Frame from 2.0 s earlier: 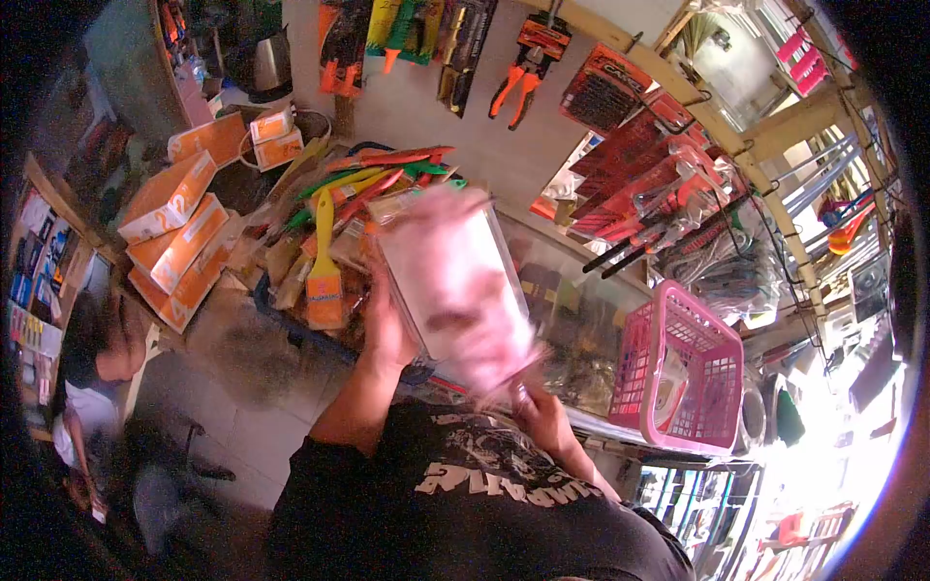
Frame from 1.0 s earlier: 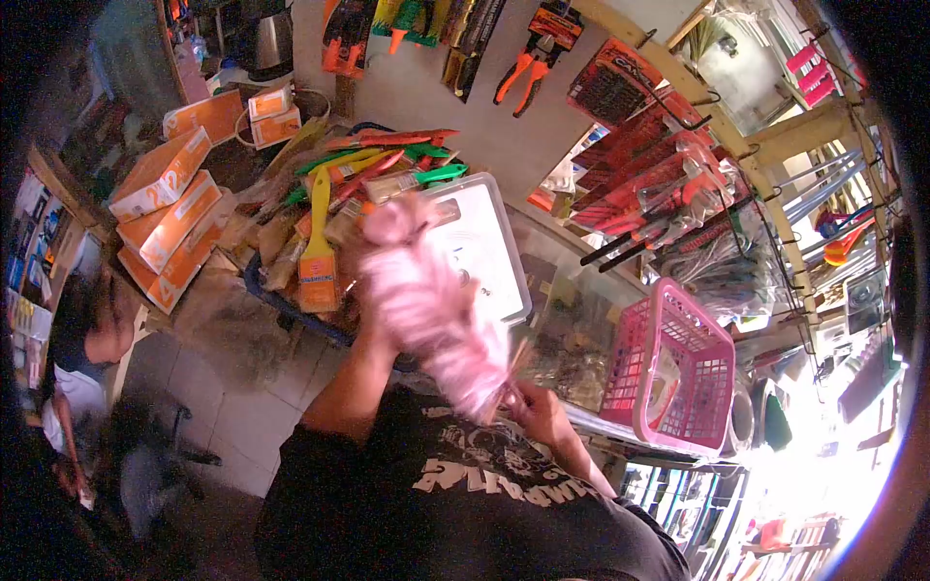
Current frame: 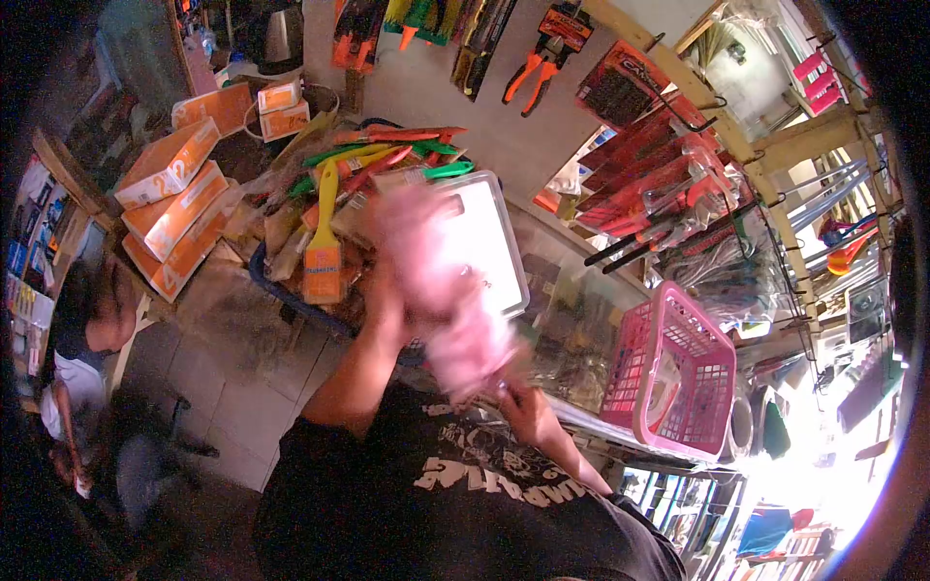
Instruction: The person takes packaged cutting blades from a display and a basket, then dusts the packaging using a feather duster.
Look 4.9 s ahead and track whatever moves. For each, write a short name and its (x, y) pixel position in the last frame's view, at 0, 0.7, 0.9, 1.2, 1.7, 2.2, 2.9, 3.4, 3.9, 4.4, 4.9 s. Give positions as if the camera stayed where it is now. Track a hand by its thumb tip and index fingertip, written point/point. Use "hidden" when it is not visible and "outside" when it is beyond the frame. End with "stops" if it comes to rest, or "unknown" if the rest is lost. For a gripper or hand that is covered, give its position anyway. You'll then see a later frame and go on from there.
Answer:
pink feather duster: (442, 290) (486, 273) (443, 298) (461, 286) (432, 299) (477, 282) (573, 267) (552, 286) (532, 315) (549, 317) (611, 289)
white packaged cutting blade: (455, 259) (448, 259) (452, 255) (448, 256) (445, 260) (473, 256) (578, 264) (637, 274) (634, 277) (655, 292) (644, 304)
left hand: (383, 237)/(427, 217) (374, 238)/(424, 220) (375, 238)/(423, 219) (368, 236)/(426, 214) (385, 241)/(420, 209) (402, 240)/(449, 224) (542, 235)/(552, 214) (601, 249)/(611, 221) (604, 251)/(612, 224) (635, 266)/(638, 243) (620, 267)/(644, 264)
right hand: (505, 382)/(504, 382) (513, 384)/(516, 371) (518, 382)/(517, 378) (515, 383)/(516, 375) (507, 381)/(510, 378) (527, 381)/(526, 375) (584, 388)/(576, 379) (595, 399)/(585, 392) (595, 400)/(586, 389) (604, 407)/(595, 398) (603, 410)/(596, 399)

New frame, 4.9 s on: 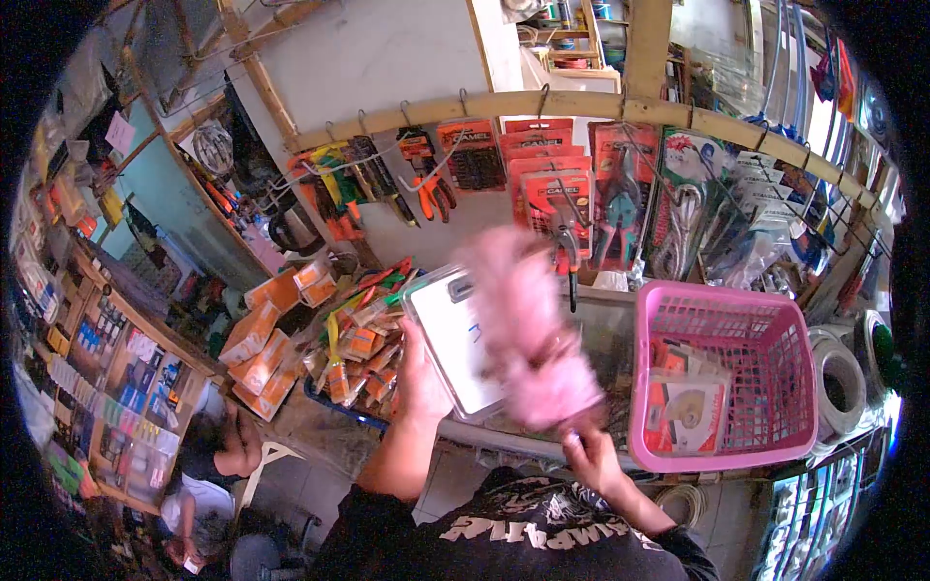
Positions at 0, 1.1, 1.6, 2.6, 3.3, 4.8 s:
pink feather duster: (529, 328) (543, 326) (525, 331) (467, 379) (523, 315) (474, 370)
white packaged cutting blade: (482, 334) (470, 334) (470, 336) (488, 322) (453, 322) (453, 345)
left hand: (412, 319)/(464, 303) (400, 320)/(449, 300) (396, 321)/(442, 299) (405, 319)/(451, 302) (400, 312)/(428, 297) (385, 349)/(418, 326)
right hand: (561, 444)/(563, 435) (553, 447)/(556, 439) (558, 441)/(559, 439) (553, 444)/(551, 435) (556, 427)/(555, 424) (544, 454)/(547, 444)

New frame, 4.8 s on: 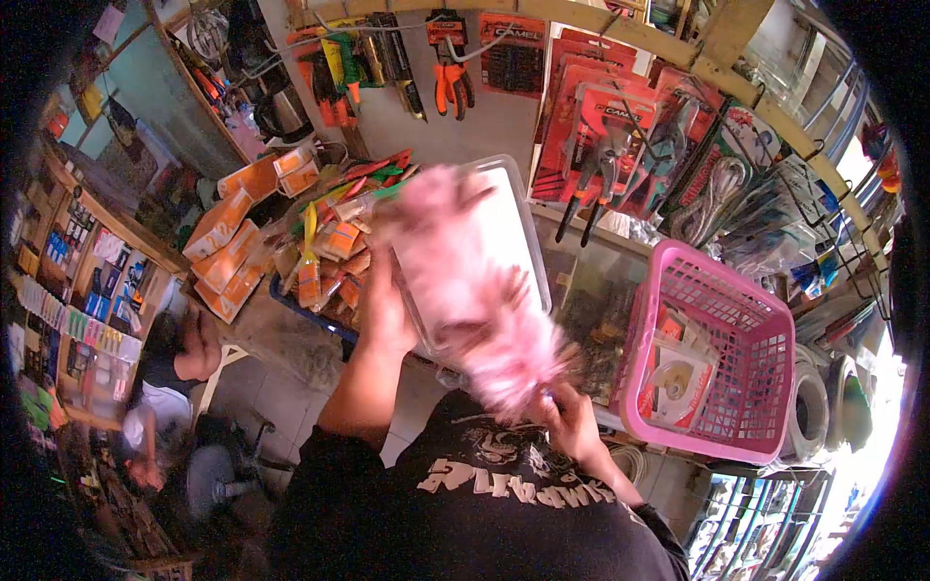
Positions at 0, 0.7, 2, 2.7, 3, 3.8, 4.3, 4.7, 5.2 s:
pink feather duster: (472, 290) (458, 289) (519, 268) (434, 317) (485, 294) (436, 296) (419, 290) (505, 243) (488, 246)
white packaged cutting blade: (464, 259) (467, 254) (462, 275) (469, 272) (469, 276) (449, 238) (427, 239) (401, 241) (390, 247)
left hand: (380, 252)/(422, 228) (370, 237)/(422, 211) (376, 249)/(420, 218) (377, 263)/(425, 231) (372, 259)/(427, 231) (362, 223)/(406, 209) (370, 234)/(396, 228) (331, 230)/(378, 210) (320, 237)/(367, 214)
right hand: (537, 401)/(540, 388) (534, 396)/(533, 385) (531, 400)/(533, 389) (529, 403)/(529, 393) (536, 401)/(537, 389) (512, 383)/(516, 375) (492, 369)/(497, 365) (504, 356)/(505, 362) (487, 364)/(498, 360)

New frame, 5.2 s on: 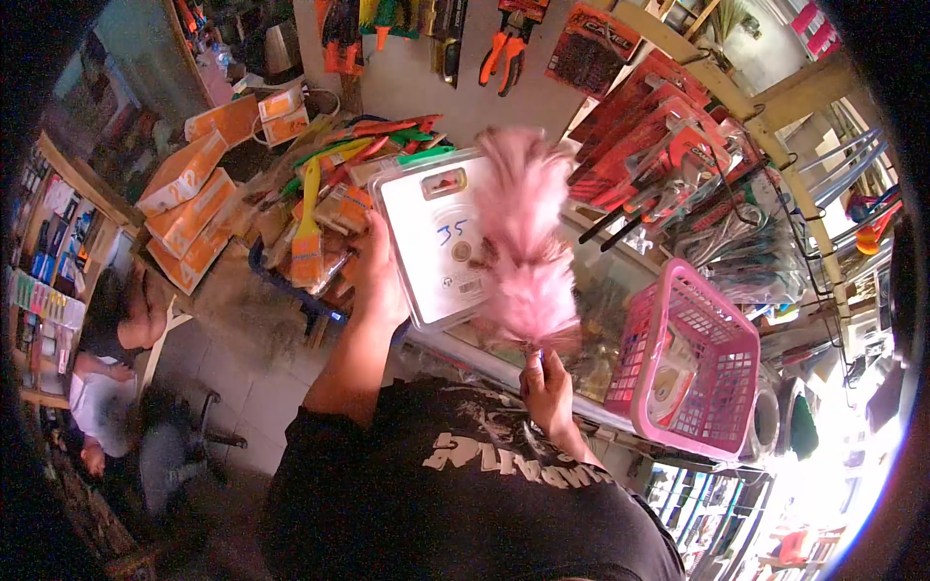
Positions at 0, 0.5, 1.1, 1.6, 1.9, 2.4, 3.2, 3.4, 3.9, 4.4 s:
pink feather duster: (527, 241) (488, 248) (528, 256) (519, 261) (538, 256) (511, 266) (497, 264) (457, 286) (482, 271) (507, 257)
white packaged cutting blade: (453, 237) (442, 247) (454, 253) (468, 254) (468, 255) (467, 252) (477, 238) (478, 238) (481, 234) (472, 243)
left hand: (364, 212)/(420, 190) (367, 226)/(405, 206) (372, 232)/(423, 209) (400, 226)/(440, 207) (388, 230)/(438, 212) (393, 225)/(443, 206) (395, 212)/(449, 198) (396, 212)/(452, 200) (397, 213)/(455, 200) (391, 216)/(444, 199)
right hand: (520, 366)/(524, 360) (520, 365)/(521, 363) (530, 383)/(530, 377) (532, 388)/(532, 380) (534, 383)/(536, 379) (532, 381)/(535, 376) (529, 373)/(533, 366) (531, 372)/(535, 366) stops

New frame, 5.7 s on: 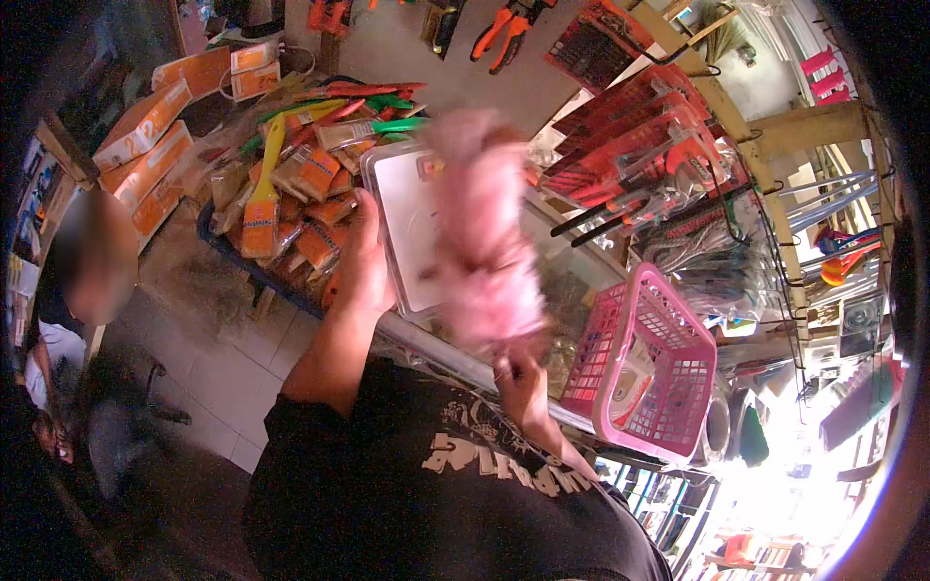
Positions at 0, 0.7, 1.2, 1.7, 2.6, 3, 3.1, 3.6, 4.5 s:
pink feather duster: (485, 235) (486, 221) (473, 234) (435, 258) (496, 245) (453, 255) (490, 242) (499, 233) (409, 264)
left hand: (357, 189)/(412, 177) (348, 191)/(400, 180) (361, 198)/(405, 182) (353, 210)/(402, 190) (363, 200)/(414, 187) (365, 206)/(412, 195) (368, 203)/(414, 192) (355, 196)/(415, 182) (347, 199)/(405, 187)

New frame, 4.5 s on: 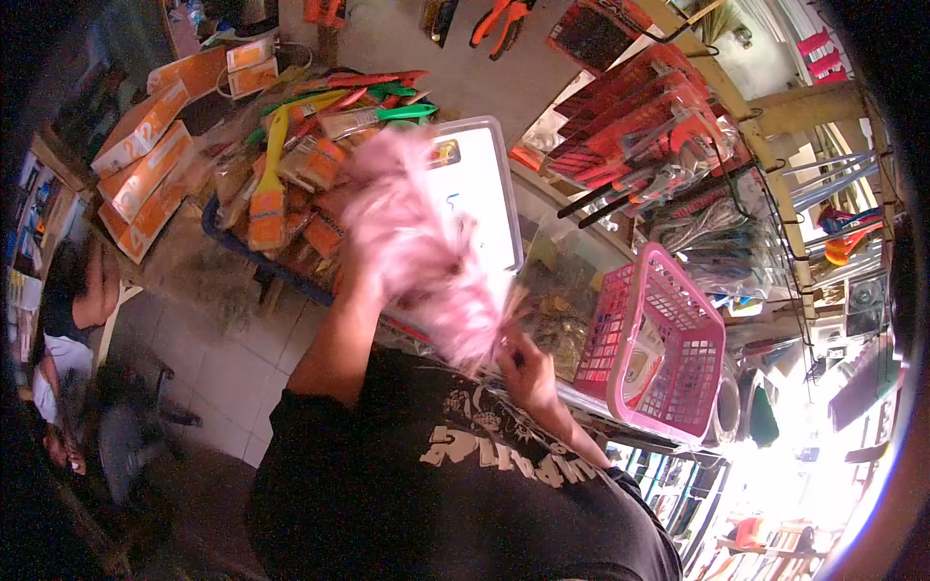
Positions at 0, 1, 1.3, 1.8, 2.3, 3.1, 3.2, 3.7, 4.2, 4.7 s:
pink feather duster: (418, 250) (425, 250) (464, 232) (452, 241) (422, 255) (412, 257) (498, 212) (465, 226) (464, 230) (443, 240)
white packaged cutting blade: (443, 208) (446, 205) (446, 210) (443, 211) (446, 211) (432, 208) (426, 218) (426, 218) (432, 218) (442, 210)
left hand: (356, 184)/(414, 171) (356, 183)/(415, 168) (372, 192)/(414, 170) (353, 188)/(409, 169) (361, 186)/(409, 172) (395, 229)/(407, 190) (370, 204)/(404, 185) (353, 195)/(401, 175) (357, 199)/(403, 176) (351, 192)/(408, 173)

